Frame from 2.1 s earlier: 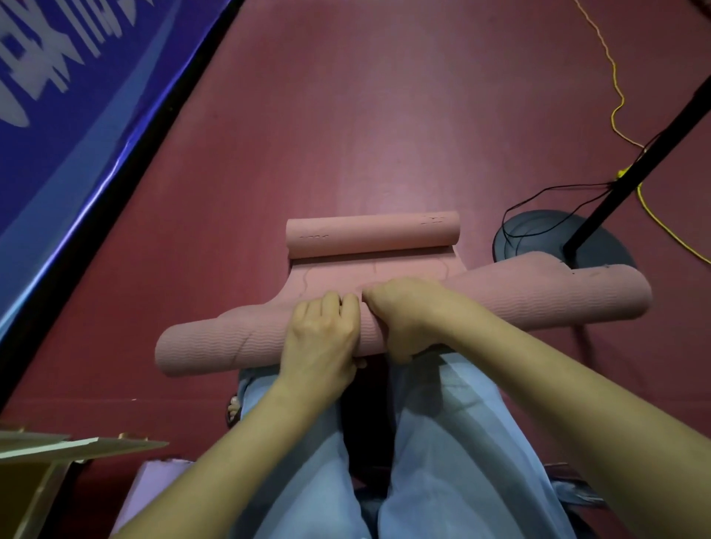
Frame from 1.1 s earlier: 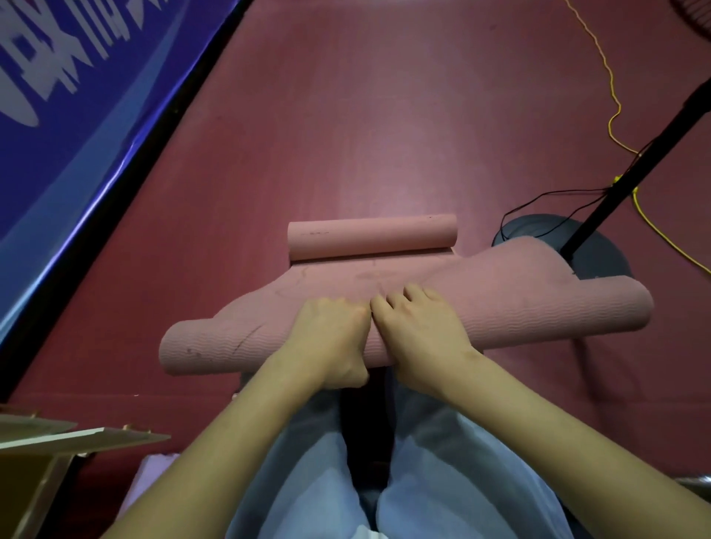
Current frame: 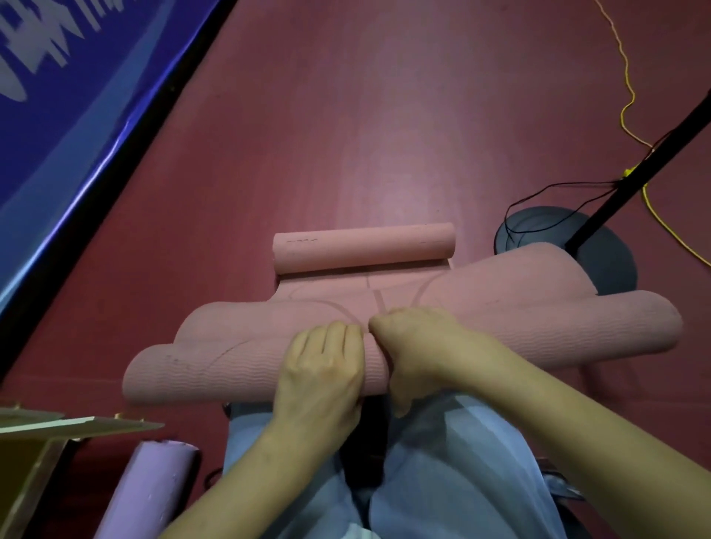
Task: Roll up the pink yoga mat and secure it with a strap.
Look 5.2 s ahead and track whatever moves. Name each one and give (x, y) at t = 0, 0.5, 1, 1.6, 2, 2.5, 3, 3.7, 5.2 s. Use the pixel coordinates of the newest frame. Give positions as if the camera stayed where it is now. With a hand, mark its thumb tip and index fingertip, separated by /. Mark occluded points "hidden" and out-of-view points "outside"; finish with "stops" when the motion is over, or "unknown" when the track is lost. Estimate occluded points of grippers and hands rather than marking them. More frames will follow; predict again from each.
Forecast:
pink yoga mat: (391, 339) (391, 319) (385, 310) (388, 300) (385, 290) (390, 315) (393, 358) (390, 339) (394, 302)
left hand: (345, 404)/(347, 351) (364, 369)/(356, 322) (360, 352)/(347, 300) (348, 329)/(343, 294) (351, 332)/(342, 287) (354, 364)/(348, 316) (370, 421)/(361, 364) (362, 397)/(358, 339) (372, 363)/(346, 292)
right hand: (395, 400)/(382, 342) (406, 382)/(392, 317) (395, 345)/(369, 302) (388, 329)/(375, 289) (391, 318)/(374, 277) (394, 338)/(377, 295) (409, 410)/(385, 355) (401, 399)/(390, 337) (424, 348)/(389, 286)

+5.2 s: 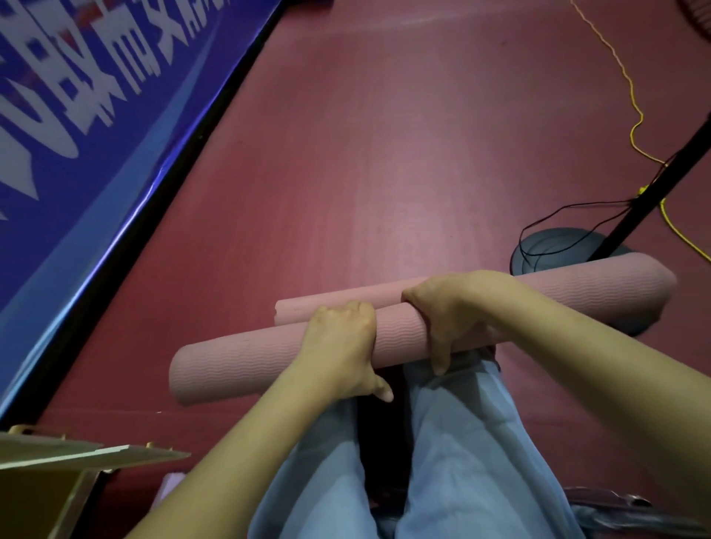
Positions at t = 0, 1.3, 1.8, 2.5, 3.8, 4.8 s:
pink yoga mat: (409, 331) (420, 389) (415, 368) (407, 347) (406, 328) (409, 395)
left hand: (390, 391)/(363, 323) (399, 455)/(387, 390) (394, 417)/(397, 335) (388, 391)/(355, 330) (372, 373)/(354, 319) (393, 476)/(393, 388)
right hand: (440, 376)/(404, 316) (461, 450)/(427, 375) (446, 415)/(421, 340) (428, 377)/(397, 320) (424, 356)/(400, 303) (438, 455)/(404, 374)

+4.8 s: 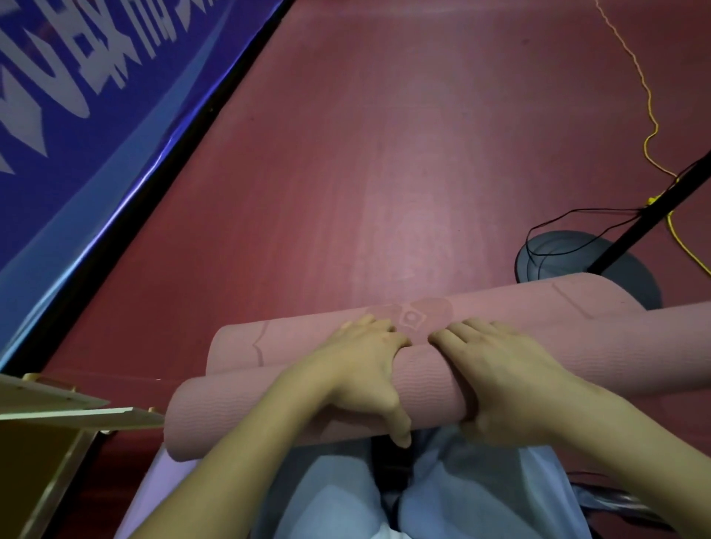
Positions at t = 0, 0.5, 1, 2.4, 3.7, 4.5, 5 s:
pink yoga mat: (428, 369) (431, 355) (426, 345) (418, 303) (422, 377) (423, 338) (415, 322)
left hand: (409, 442)/(410, 363) (408, 397)/(403, 324) (385, 435)/(365, 333) (389, 357)/(362, 286) (407, 454)/(375, 384) (389, 353)/(393, 280) (382, 394)/(354, 285)
right hand: (455, 426)/(424, 349) (467, 411)/(444, 340) (443, 392)/(417, 327) (422, 342)/(403, 279) (454, 431)/(435, 355) (450, 378)/(421, 312) (434, 364)/(403, 301)

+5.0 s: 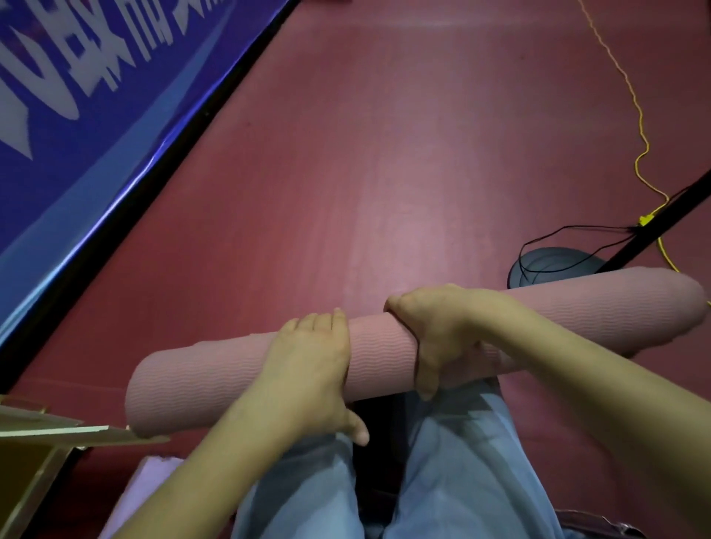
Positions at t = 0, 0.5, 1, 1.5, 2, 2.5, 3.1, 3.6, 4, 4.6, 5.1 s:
pink yoga mat: (405, 352) (407, 340) (400, 322) (393, 319) (419, 337) (445, 373) (441, 328) (437, 313) (443, 330) (435, 377) (439, 341)
left hand: (369, 430)/(343, 311) (356, 392)/(341, 327) (371, 368)/(354, 271) (354, 380)/(339, 300) (358, 389)/(357, 315) (393, 436)/(384, 360) (379, 321)/(369, 277) (380, 368)/(356, 301) (383, 373)/(355, 314) (401, 443)/(372, 381) (394, 345)/(391, 318)
right hand: (424, 400)/(393, 328) (425, 395)/(394, 311) (417, 360)/(398, 298) (404, 359)/(376, 293) (437, 382)/(406, 308) (469, 429)/(439, 334) (448, 397)/(440, 282) (445, 357)/(435, 292) (461, 373)/(443, 307) (488, 430)/(454, 356) (463, 335)/(447, 302)

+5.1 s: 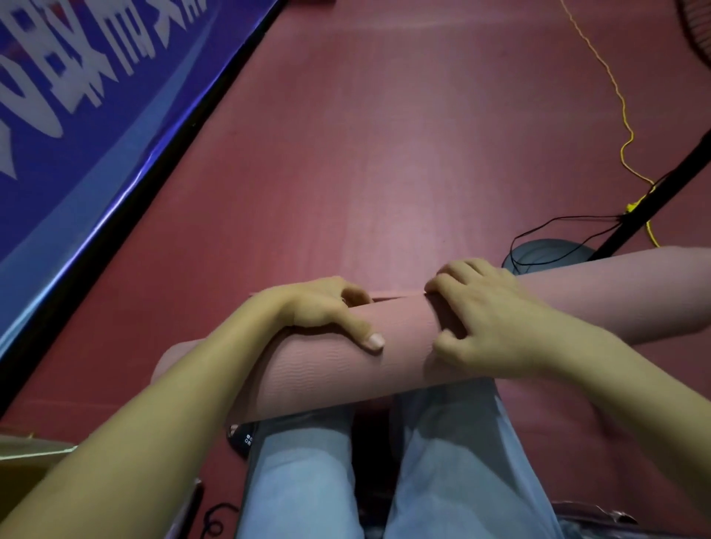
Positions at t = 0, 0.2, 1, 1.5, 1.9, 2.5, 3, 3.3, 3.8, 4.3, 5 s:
pink yoga mat: (422, 339) (423, 330) (414, 322) (400, 372) (403, 355) (409, 325) (406, 315) (410, 335) (411, 387) (416, 346) (412, 333)
left hand: (377, 346)/(376, 319) (370, 319)/(354, 299) (373, 383)/(342, 316) (379, 443)/(366, 390) (369, 424)/(368, 379) (350, 295)/(341, 293) (372, 388)/(341, 306) (388, 395)/(340, 329) (392, 443)/(361, 390) (374, 346)/(363, 307) (356, 395)/(349, 314)
right hand: (442, 332)/(429, 300) (432, 307)/(430, 294) (440, 372)/(414, 283) (469, 434)/(424, 335) (447, 425)/(412, 322) (416, 292)/(414, 280) (429, 367)/(417, 288) (442, 386)/(426, 304) (469, 447)/(442, 374) (428, 337)/(442, 295) (421, 287)/(428, 293)

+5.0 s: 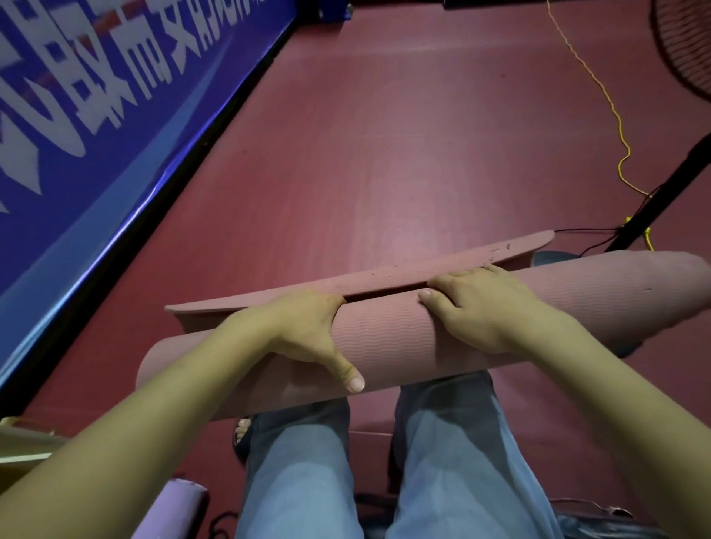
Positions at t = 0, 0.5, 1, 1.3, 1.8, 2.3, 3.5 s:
pink yoga mat: (413, 332) (414, 372) (394, 349) (392, 334) (481, 141) (398, 215) (342, 292)
left hand: (362, 387)/(354, 316) (355, 406)/(359, 381) (350, 342)/(334, 270) (361, 344)/(349, 327) (372, 290)/(355, 194) (383, 311)/(340, 233) (363, 319)/(325, 264)
right hand: (421, 288)/(428, 296) (410, 303)/(434, 319) (386, 414)/(415, 435) (394, 354)/(391, 350) (372, 308)/(403, 270) (369, 329)/(383, 279) (314, 275)/(321, 242)

